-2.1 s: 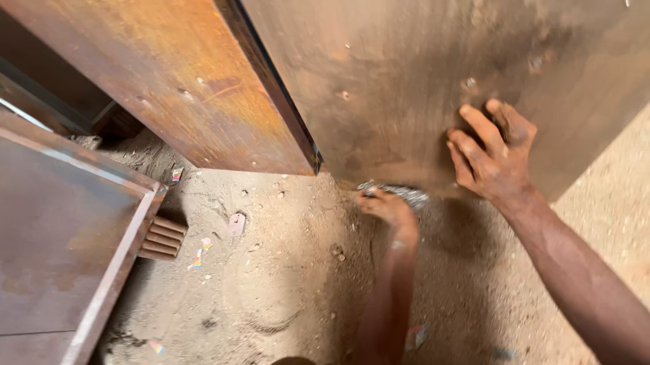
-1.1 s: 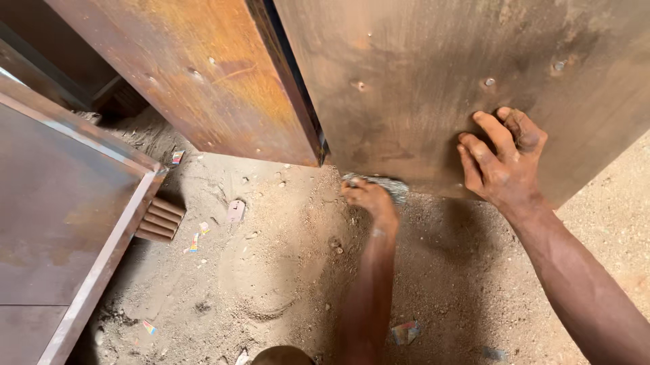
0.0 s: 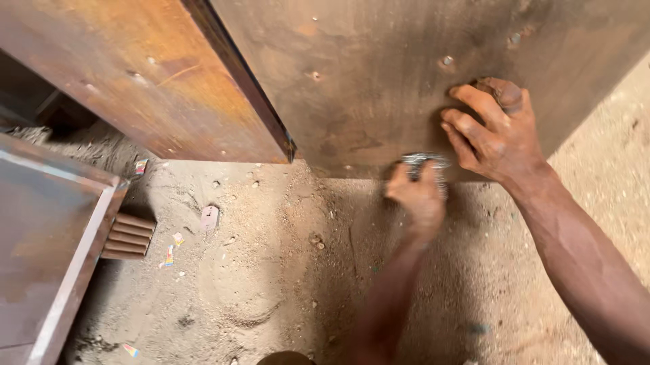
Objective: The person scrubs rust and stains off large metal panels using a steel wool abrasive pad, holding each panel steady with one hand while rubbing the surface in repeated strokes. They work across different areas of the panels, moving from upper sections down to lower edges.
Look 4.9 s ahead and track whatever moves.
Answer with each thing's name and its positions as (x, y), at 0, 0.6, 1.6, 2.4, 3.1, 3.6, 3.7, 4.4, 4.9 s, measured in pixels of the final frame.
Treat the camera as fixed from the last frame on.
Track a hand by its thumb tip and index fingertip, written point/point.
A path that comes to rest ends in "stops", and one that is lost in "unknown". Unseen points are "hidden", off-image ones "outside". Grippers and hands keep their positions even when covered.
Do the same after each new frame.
silver steel wool pad: (424, 165) (344, 165) (488, 194) (427, 183) (455, 118) (300, 101) (372, 136) (320, 32) (296, 34)
left hand: (387, 149)/(351, 151) (356, 146)/(322, 150) (438, 162)/(410, 163) (425, 179)/(417, 174) (479, 149)/(511, 133) (340, 132)/(322, 106) (387, 137)/(373, 117) (345, 74)/(347, 59) (325, 32)/(304, 21)
right hand: (454, 122)/(455, 118) (482, 102)/(488, 96) (521, 108)/(529, 109) (528, 118)/(536, 118) (558, 96)/(556, 96) (515, 97)/(520, 98) (510, 97)/(512, 99) (463, 107)/(473, 103) (457, 104)/(467, 102)

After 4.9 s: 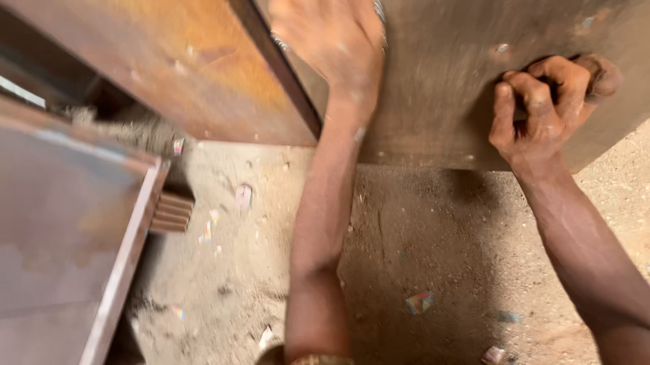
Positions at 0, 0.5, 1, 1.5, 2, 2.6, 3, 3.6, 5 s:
silver steel wool pad: (330, 18) (336, 6) outside outside outside hidden hidden outside hidden
left hand: (361, 15)/(339, 4) (342, 9)/outside (448, 21)/outside outside outside unknown
right hand: (502, 87)/(514, 85) (490, 86)/(504, 83) (563, 39)/(586, 18) (604, 54)/outside (601, 51)/(648, 20) (633, 27)/outside (613, 44)/outside (588, 57)/(636, 25) (579, 57)/(618, 29)

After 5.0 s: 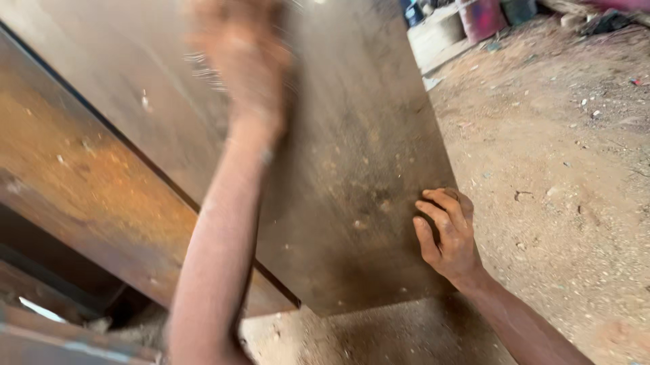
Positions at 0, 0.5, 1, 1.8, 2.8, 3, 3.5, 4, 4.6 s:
silver steel wool pad: (232, 51) (276, 31) outside (96, 20) outside outside outside outside outside
left hand: (249, 24)/outside (279, 45)/(299, 32) outside outside outside outside outside outside outside
right hand: (417, 217)/(421, 203) (411, 220)/(414, 210) (417, 219)/(420, 205) (418, 222)/(418, 213) outside outside outside outside outside

